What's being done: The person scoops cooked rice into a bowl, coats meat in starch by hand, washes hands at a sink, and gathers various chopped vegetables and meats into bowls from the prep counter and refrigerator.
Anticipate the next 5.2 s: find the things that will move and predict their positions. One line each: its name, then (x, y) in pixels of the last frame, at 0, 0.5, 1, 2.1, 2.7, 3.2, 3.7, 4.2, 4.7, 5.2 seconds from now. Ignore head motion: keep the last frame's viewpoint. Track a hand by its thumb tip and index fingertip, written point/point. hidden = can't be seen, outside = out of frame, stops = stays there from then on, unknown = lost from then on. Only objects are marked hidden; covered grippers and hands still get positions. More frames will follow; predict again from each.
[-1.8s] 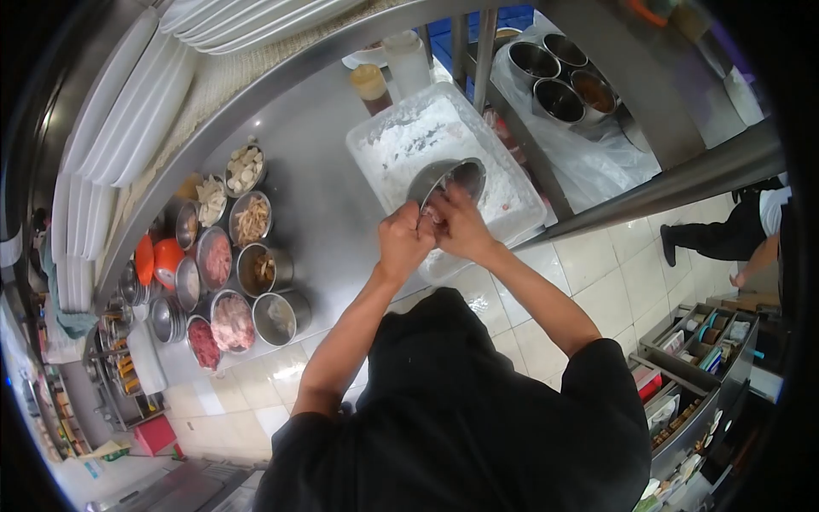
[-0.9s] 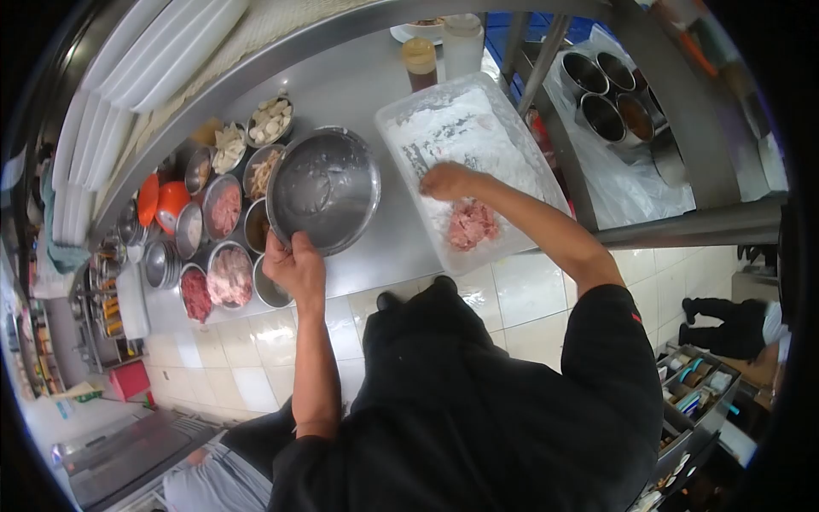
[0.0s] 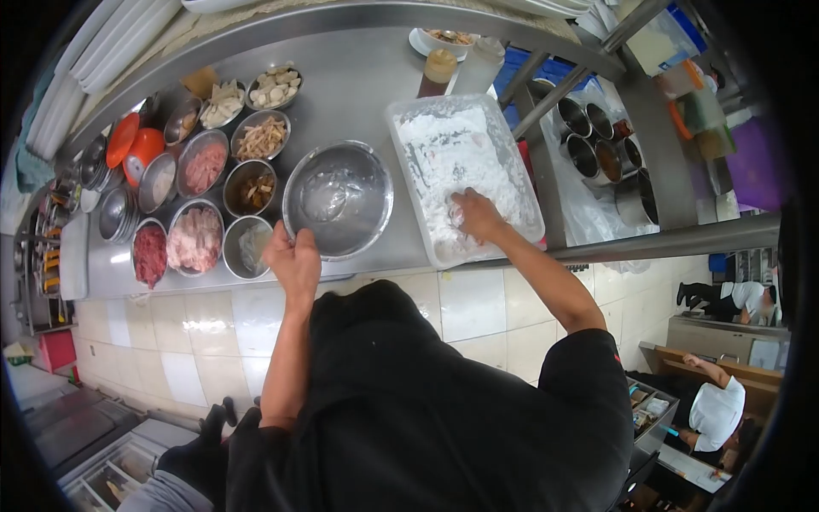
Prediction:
large steel mixing bowl: (338, 200) (322, 205) (328, 203) (344, 199) (340, 202) stops
raw meat pieces for coating: (458, 218) (453, 211) (454, 210) (451, 220) (451, 218) (449, 213) (447, 211) (456, 201) (448, 203) (456, 195)
right hand: (462, 230)/(453, 200) (452, 214)/(469, 188) (456, 212)/(465, 179) (478, 205)/(487, 178) (450, 217)/(439, 187) (447, 231)/(443, 198) (460, 232)/(449, 185) (459, 203)/(463, 176) (441, 205)/(452, 185) (462, 214)/(460, 177)

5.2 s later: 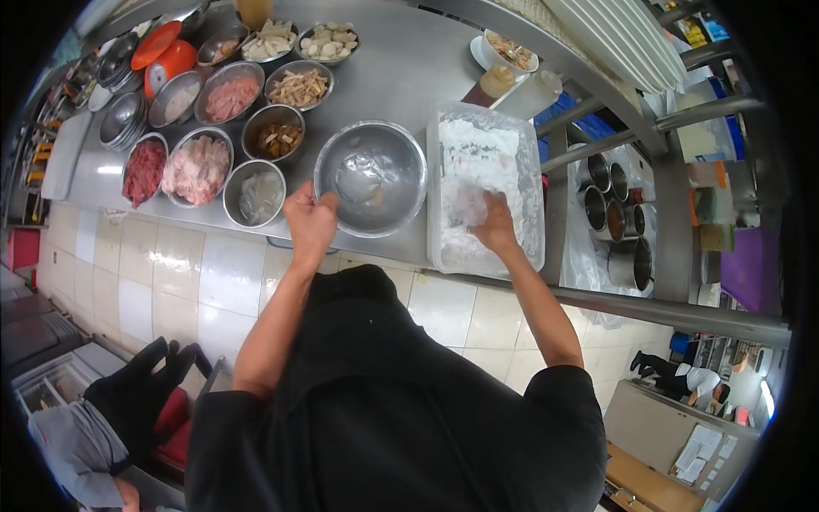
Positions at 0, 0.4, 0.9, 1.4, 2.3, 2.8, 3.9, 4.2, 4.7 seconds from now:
raw meat pieces for coating: (468, 206) (457, 212) (465, 204) (467, 202) (460, 210) (453, 211) (466, 199) (463, 194) (453, 194)
left hand: (330, 197)/(334, 201) (330, 195)/(335, 199) (330, 193)/(336, 194) (332, 189)/(335, 193) (333, 191)/(340, 182) (333, 191)/(341, 185) (335, 193)/(343, 189) stops
right hand: (472, 226)/(482, 190) (455, 234)/(449, 195) (467, 207)/(477, 189) (469, 214)/(487, 185) (468, 234)/(483, 187) (455, 222)/(448, 197) (469, 221)/(497, 185) (457, 205)/(481, 174) (444, 203)/(458, 179)

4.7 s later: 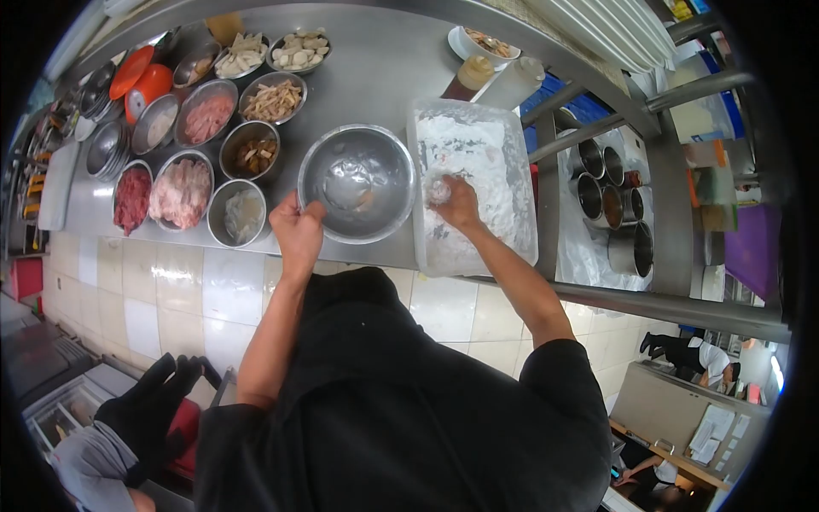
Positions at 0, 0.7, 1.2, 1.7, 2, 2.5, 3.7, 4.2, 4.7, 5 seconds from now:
large steel mixing bowl: (357, 183) (340, 180) (368, 184) (407, 185) (415, 185) (505, 197) (47, 320) (39, 303) (20, 296) (9, 267)
raw meat pieces for coating: (440, 192) (445, 193) (444, 202) (453, 208) (466, 194) (500, 181) (52, 328) (36, 310) (20, 301) (9, 272)
left hand: (317, 206)/(322, 206) (307, 205)/(313, 201) (317, 210)/(323, 199) (336, 207)/(341, 200) (340, 193)/(347, 189) (427, 172)/(433, 172) (89, 309)/(85, 302) (59, 323)/(57, 317) (41, 307)/(39, 303) (25, 279)/(24, 276)
right hand: (430, 204)/(443, 178) (452, 219)/(462, 177) (471, 228)/(433, 199) (450, 223)/(431, 199) (456, 204)/(453, 179) (462, 181)/(480, 133) (101, 285)/(87, 291) (59, 303)/(48, 303) (39, 293)/(37, 294) (28, 266)/(22, 266)

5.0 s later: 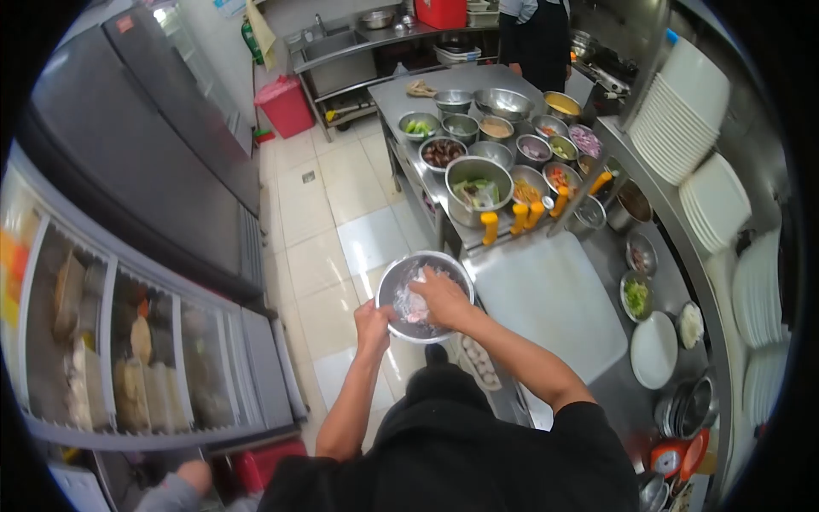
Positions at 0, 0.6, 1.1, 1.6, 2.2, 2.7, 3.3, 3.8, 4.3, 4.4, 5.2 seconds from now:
large steel mixing bowl: (424, 297) (306, 149) (373, 41) (456, 63) (413, 41) hidden hidden hidden hidden hidden hidden
raw meat pieces for coating: (412, 302) (309, 151) (374, 45) (454, 65) (413, 41) hidden hidden hidden hidden hidden hidden
left hand: (391, 314)/(393, 301) (295, 193)/(292, 187) (354, 64)/(356, 69) (283, 198)/(282, 204) (293, 74)/(294, 78) (317, 33)/(314, 37) (318, 43)/(318, 46) (320, 37)/(322, 42) (322, 46)/(323, 48) (323, 43)/(325, 44) (322, 40)/(323, 40)
right hand: (424, 317)/(410, 287) (324, 152)/(322, 135) (410, 72)/(415, 78) (478, 91)/(479, 95) (412, 39)/(407, 42) (353, 33)/(349, 34) (327, 52)/(325, 53) (318, 51)/(319, 51) (321, 46)/(321, 47) stops

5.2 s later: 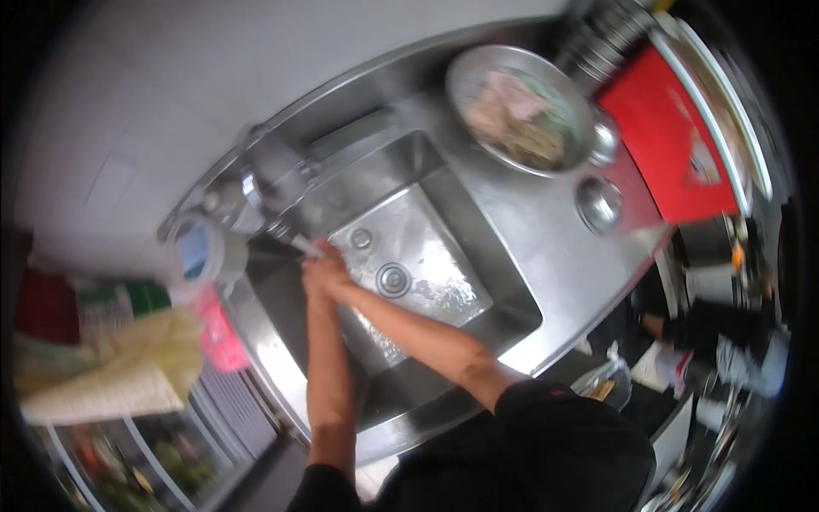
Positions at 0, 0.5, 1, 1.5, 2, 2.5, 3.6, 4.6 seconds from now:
small steel bowl: (599, 205) (599, 205) (591, 198) (511, 257) (411, 349) (564, 430) (636, 496) outside
left hand: (322, 244)/(329, 250) (298, 220)/(310, 218) (276, 190)/(284, 186) (381, 290)/(383, 283) (422, 339)/(430, 337) (534, 470)/(536, 467) outside outside
right hand: (315, 252)/(312, 242) (387, 251)/(381, 249) (586, 208)/(615, 188) (514, 295)/(530, 251) (431, 445)/(486, 406) outside outside outside

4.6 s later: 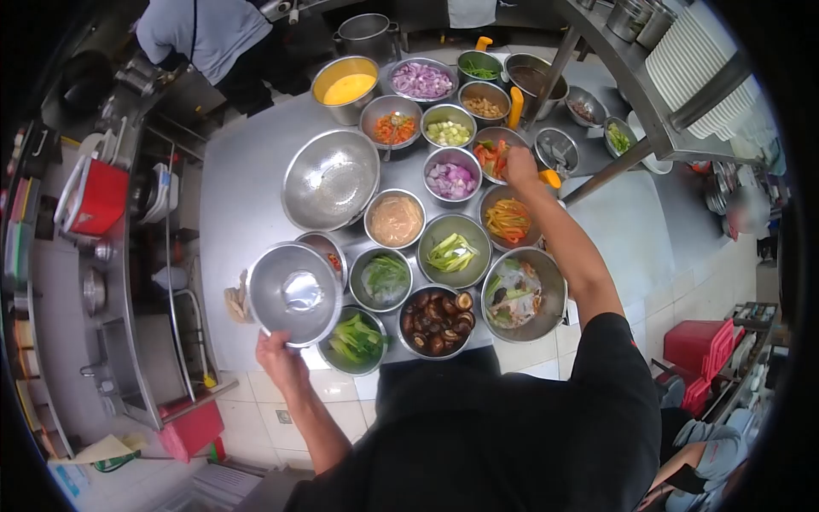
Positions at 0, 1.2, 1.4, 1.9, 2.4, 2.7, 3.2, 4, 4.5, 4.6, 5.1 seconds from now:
small steel bowl: (293, 293) (417, 266) (406, 277) (415, 302) (412, 287) (405, 280) (405, 264) (404, 245) (414, 238) (412, 237) (419, 237)
handful of bell pepper pieces: (504, 161) (419, 275) (412, 288) (419, 315) (419, 299) (412, 294) (412, 278) (412, 260) (421, 252) (419, 251) (426, 250)
handful of red onion pieces: hidden hidden hidden hidden hidden (446, 181) (446, 184) (447, 183) (449, 184) (449, 183) (427, 234)
left hand: (283, 333)/(277, 316) (400, 296)/(398, 284) (389, 307)/(387, 297) (394, 329)/(393, 317) (392, 314)/(392, 305) (387, 308)/(384, 296) (390, 291)/(386, 283) (388, 274)/(385, 268) (395, 266)/(393, 259) (395, 265)/(392, 258) (403, 261)/(401, 254)
right hand: (507, 164)/(503, 160) (455, 189)/(445, 174) (456, 185)/(446, 169) (450, 185)/(442, 171) (452, 189)/(453, 179) (454, 188)/(450, 182) (451, 194)/(445, 179) (453, 188)/(449, 181) (453, 191)/(451, 186) (453, 190)/(451, 186) (430, 229)/(423, 217)

